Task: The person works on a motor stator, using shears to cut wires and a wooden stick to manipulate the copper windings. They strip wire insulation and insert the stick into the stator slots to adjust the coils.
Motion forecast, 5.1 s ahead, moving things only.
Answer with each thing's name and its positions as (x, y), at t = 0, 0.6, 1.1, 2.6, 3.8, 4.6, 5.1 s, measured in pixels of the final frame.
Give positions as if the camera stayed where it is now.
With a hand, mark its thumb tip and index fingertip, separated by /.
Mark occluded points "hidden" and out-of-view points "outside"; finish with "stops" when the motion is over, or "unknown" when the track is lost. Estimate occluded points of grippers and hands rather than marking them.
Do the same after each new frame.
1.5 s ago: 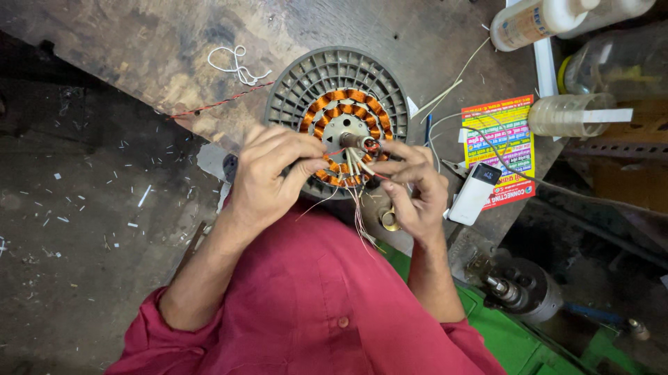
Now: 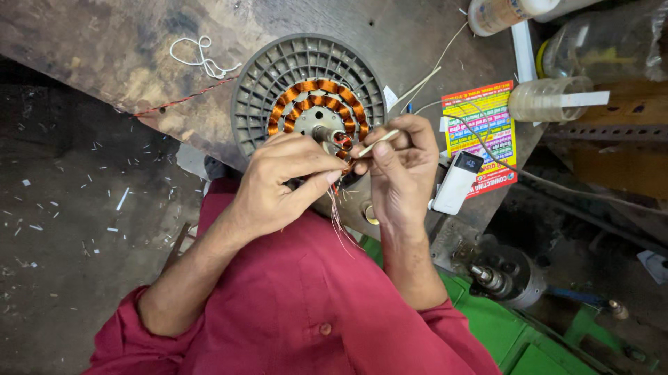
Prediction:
short cream stick-like sleeve: (378, 143) (374, 147) hidden (375, 163) hidden (331, 166) (345, 157)
left hand: (332, 176)/(341, 166) (337, 172)/(340, 167) (333, 175)/(337, 164) (343, 175)/(344, 167) (338, 177)/(342, 170) (284, 173)/(286, 140) (286, 198)/(308, 151)
right hand: (382, 145)/(394, 124) (375, 152)/(390, 128) (341, 168)/(344, 162) (375, 166)/(391, 146) (317, 160)/(360, 133) (338, 209)/(336, 192) (369, 172)/(365, 162)

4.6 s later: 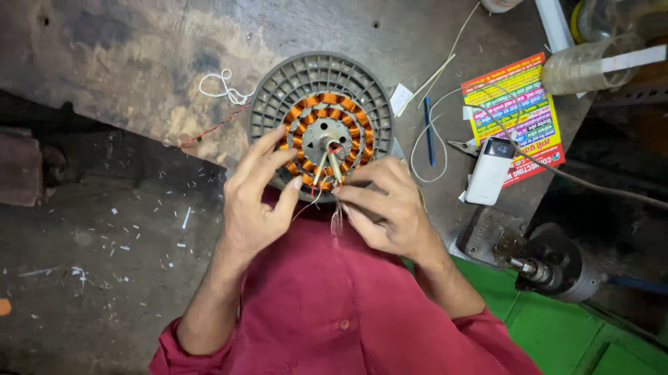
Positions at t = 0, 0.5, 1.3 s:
short cream stick-like sleeve: (336, 169) (353, 158) (351, 165)
left hand: (295, 180)/(292, 151) (298, 203)/(308, 157) (347, 195)/(358, 185)
right hand: (348, 208)/(342, 192) (378, 169)/(373, 160) (374, 185)/(378, 178)

